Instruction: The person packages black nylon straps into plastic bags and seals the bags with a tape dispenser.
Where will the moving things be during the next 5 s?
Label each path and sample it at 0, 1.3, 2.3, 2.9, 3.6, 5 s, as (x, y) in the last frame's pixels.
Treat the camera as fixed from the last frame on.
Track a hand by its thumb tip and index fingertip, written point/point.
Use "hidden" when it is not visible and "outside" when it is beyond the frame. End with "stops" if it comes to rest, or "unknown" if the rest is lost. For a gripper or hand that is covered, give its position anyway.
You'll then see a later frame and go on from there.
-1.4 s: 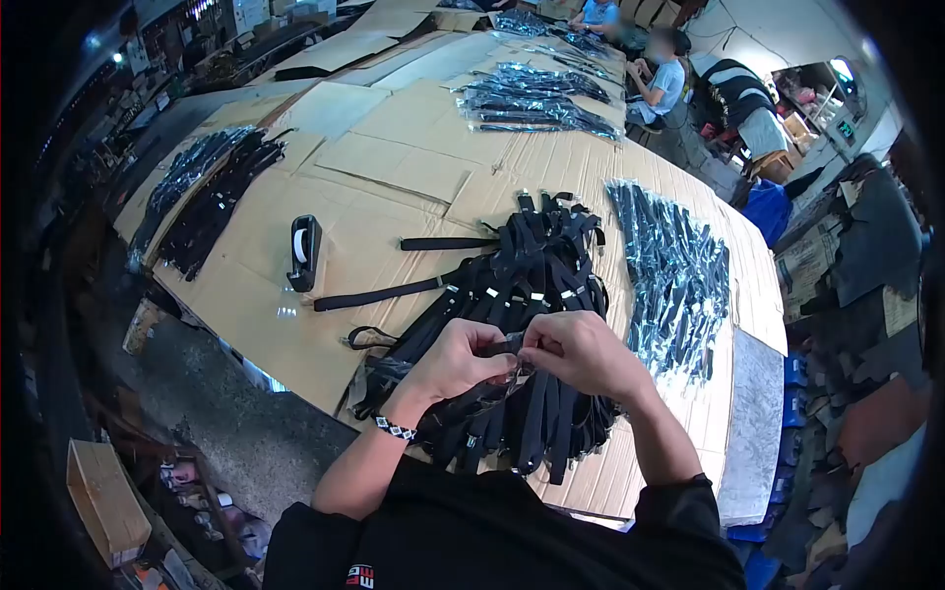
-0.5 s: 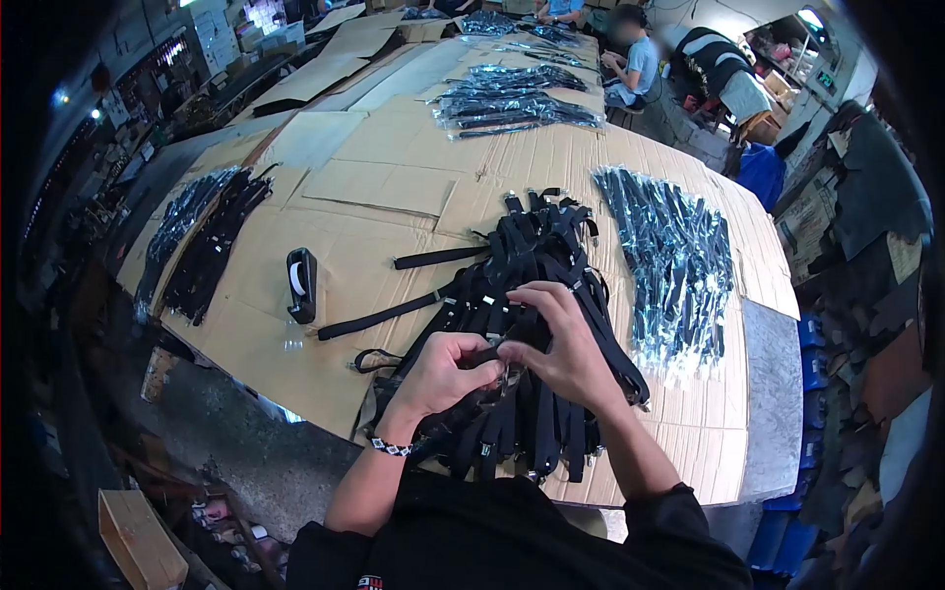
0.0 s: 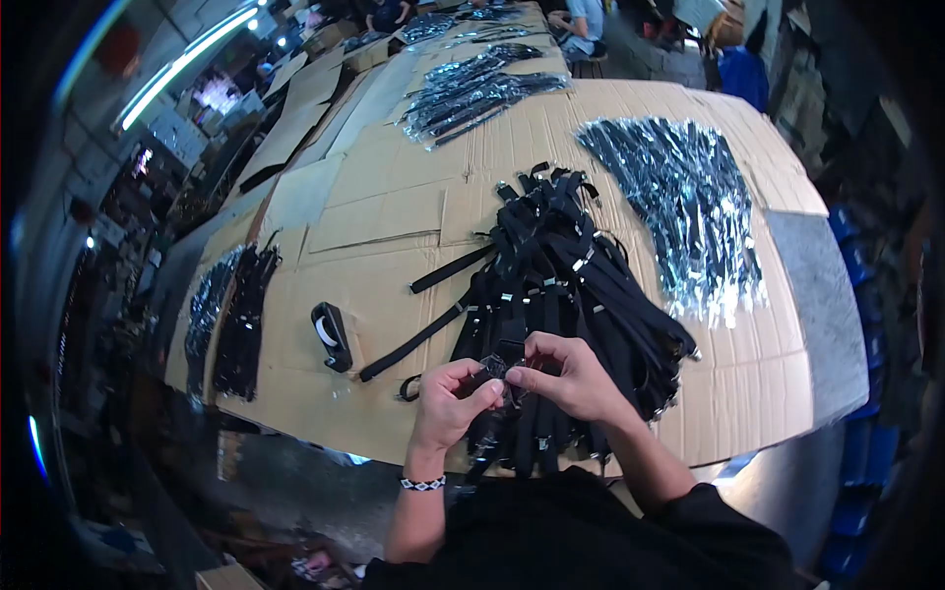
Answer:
black Y-shaped strap with metal clips: (502, 366) (506, 392) (495, 400) (477, 414) (405, 394) (360, 398)
clear plastic bag: (492, 413) (494, 436) (488, 434) (458, 453) (443, 436) (395, 459)
left hand: (500, 385)/(499, 385) (488, 401)/(491, 413) (489, 410)/(492, 422) (453, 431)/(458, 443) (438, 423)/(438, 400) (368, 415)/(373, 396)
right hand: (513, 376)/(525, 371) (518, 416)/(540, 410) (507, 418)/(521, 414) (509, 392)/(476, 370) (400, 360)/(407, 349) (390, 428)/(407, 415)

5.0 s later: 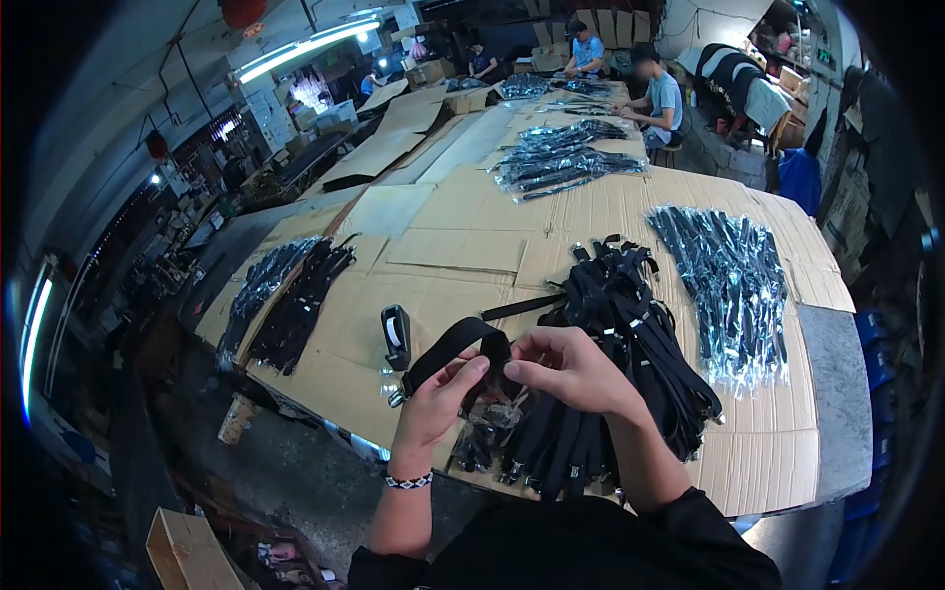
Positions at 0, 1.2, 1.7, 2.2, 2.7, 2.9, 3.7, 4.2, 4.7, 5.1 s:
black Y-shaped strap with metal clips: (484, 347) (503, 344) (508, 349) (515, 351) (531, 380) (532, 377) (539, 390) (543, 395) (536, 396) (535, 397)
clear plastic bag: (496, 406) (508, 414) (511, 417) (515, 418) (518, 425) (519, 425) (528, 429) (523, 436) stops
left hand: (483, 364)/(490, 352) (514, 370)/(521, 370) (521, 374)/(526, 380) (529, 383)/(526, 376) (533, 393)/(526, 385) (533, 390)/(524, 386) (530, 404)/(527, 404) stops
right hand: (510, 370)/(519, 369) (545, 385)/(530, 369) (540, 392)/(534, 376) (544, 376)/(542, 359) (580, 316)/(575, 294) (564, 364)/(562, 363) (544, 404)/(553, 407) (544, 413)/(562, 412) (561, 418)/(550, 397) (556, 415)/(548, 403)

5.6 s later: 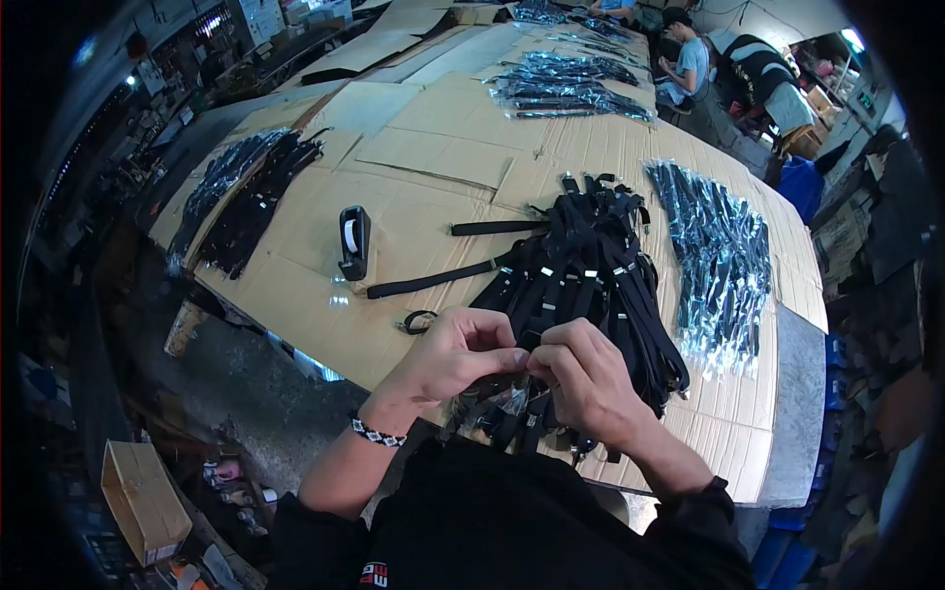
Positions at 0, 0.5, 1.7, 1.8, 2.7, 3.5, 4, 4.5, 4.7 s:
black Y-shaped strap with metal clips: (520, 361) (539, 359) (502, 321) (497, 328) (212, 366) (202, 342) (210, 312) (211, 307) (216, 307)
clear plastic bag: (502, 395) (512, 401) (494, 355) (490, 359) (279, 408) (207, 365) (206, 330) stops
left hand: (524, 360)/(513, 362) (536, 367)/(531, 367) (513, 343)/(516, 327) (512, 349)/(513, 336) (201, 400)/(188, 365) (210, 346)/(215, 346) (212, 317)/(220, 314) (211, 313)/(220, 311) (220, 317)/(224, 313)
right hand: (544, 373)/(540, 357) (551, 366)/(544, 315) (549, 335)/(547, 302) (541, 339)/(546, 309) (503, 246)/(499, 256) (200, 338)/(200, 325) (205, 306)/(210, 297) stops

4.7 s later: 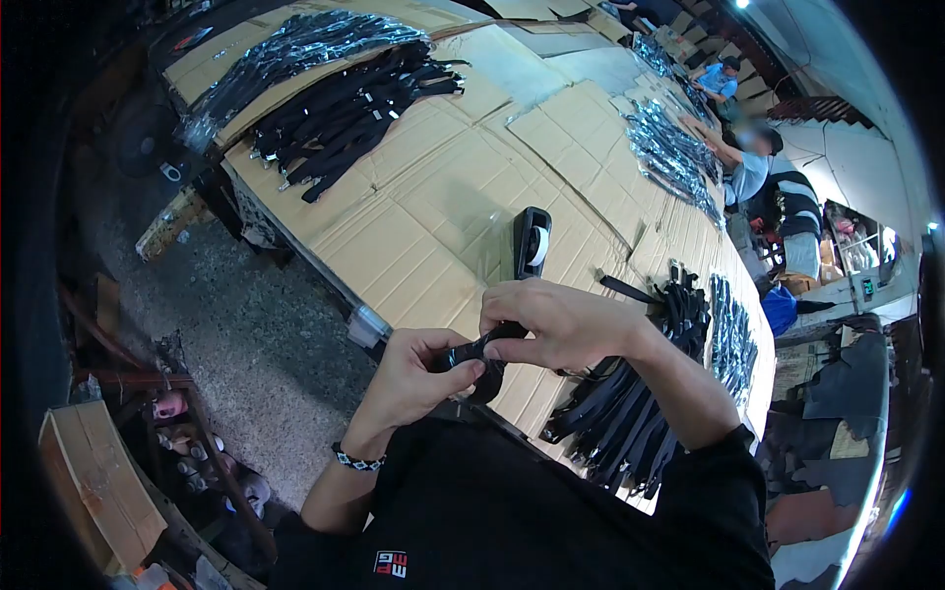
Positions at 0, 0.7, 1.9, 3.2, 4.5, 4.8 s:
black Y-shaped strap with metal clips: (480, 354) (468, 350) (475, 336) (562, 397) (636, 452) (639, 447)
clear plastic bag: (465, 391) (464, 382) (473, 378) (555, 424) (634, 473) (636, 468)
left hand: (480, 371)/(480, 361) (459, 370)/(461, 362) (465, 357)/(468, 352) (556, 415)/(551, 409) (629, 449)/(623, 451) (632, 448)/(627, 446)
right hand: (493, 355)/(496, 334) (574, 282)/(569, 281) (541, 294)/(536, 298) (626, 394)/(615, 382) (657, 451)/(660, 437) (658, 448)/(660, 435)

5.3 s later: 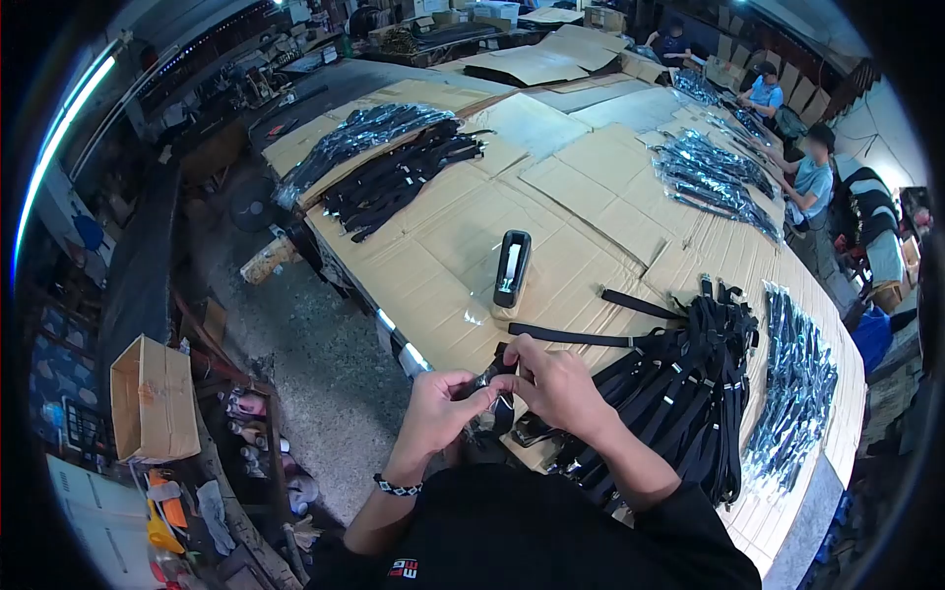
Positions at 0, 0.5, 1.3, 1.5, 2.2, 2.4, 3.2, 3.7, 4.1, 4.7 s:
black Y-shaped strap with metal clips: (493, 376) (492, 379) (523, 386) (535, 387) (537, 395) (535, 387) (554, 396) (585, 384) (607, 366) (657, 299)
clear plastic bag: (487, 410) (485, 408) (512, 420) (522, 421) (532, 423) (525, 416) (542, 421) (552, 427) (556, 420) (619, 356)
left hand: (491, 393)/(490, 393) (486, 393)/(486, 389) (514, 404)/(513, 402) (527, 407)/(523, 410) (536, 407)/(532, 410) (531, 400)/(527, 405) (538, 414)/(535, 413) (542, 430)/(540, 422) (531, 445)/(537, 392) (556, 424)/(569, 400)
right hand: (501, 380)/(518, 360) (526, 380)/(528, 379) (523, 395)/(522, 386) (525, 391)/(524, 387) (535, 376)/(536, 383) (538, 383)/(540, 395) (568, 409)/(563, 422) (624, 338)/(613, 337) (693, 315)/(697, 289) (764, 102)/(759, 133)

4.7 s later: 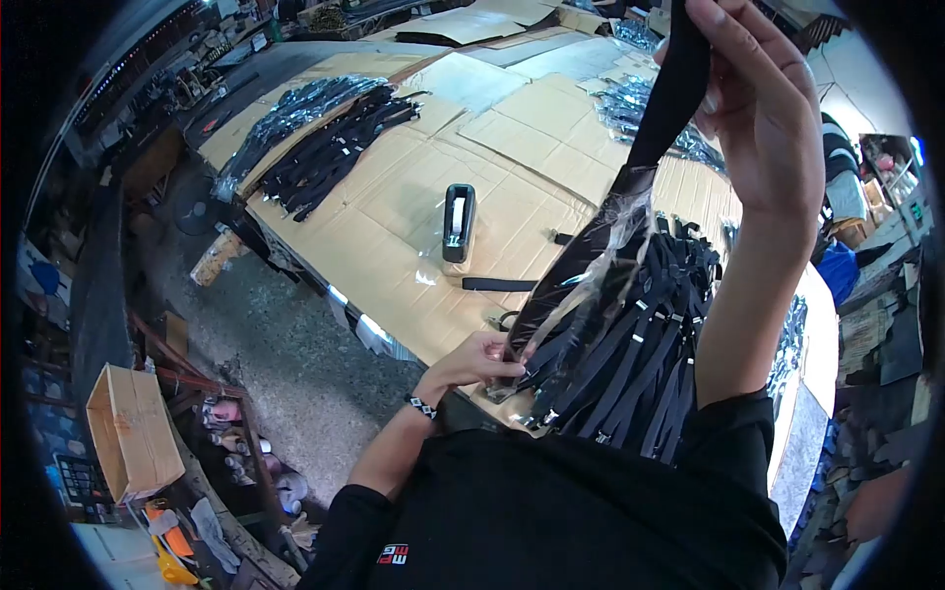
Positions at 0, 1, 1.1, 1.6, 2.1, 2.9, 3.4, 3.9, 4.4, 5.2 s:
black Y-shaped strap with metal clips: (613, 221) (615, 139) (609, 149) (642, 185) (761, 240) (621, 172) (529, 266) (507, 289) (512, 298) (518, 335)
clear plastic bag: (579, 288) (610, 219) (601, 228) (601, 251) (699, 324) (602, 267) (518, 302) (500, 312) (504, 317) (506, 346)
left hand: (524, 374)/(533, 348) (546, 342)/(562, 343) (532, 345)/(551, 350) (527, 385)/(539, 338) (556, 363)/(531, 280) (523, 400)/(533, 395) (505, 347)/(515, 349) (485, 349)/(499, 358) (485, 356)/(499, 361) (485, 359)/(498, 357)
right hand: outside/(704, 24) outside (730, 15)/(731, 26) unknown

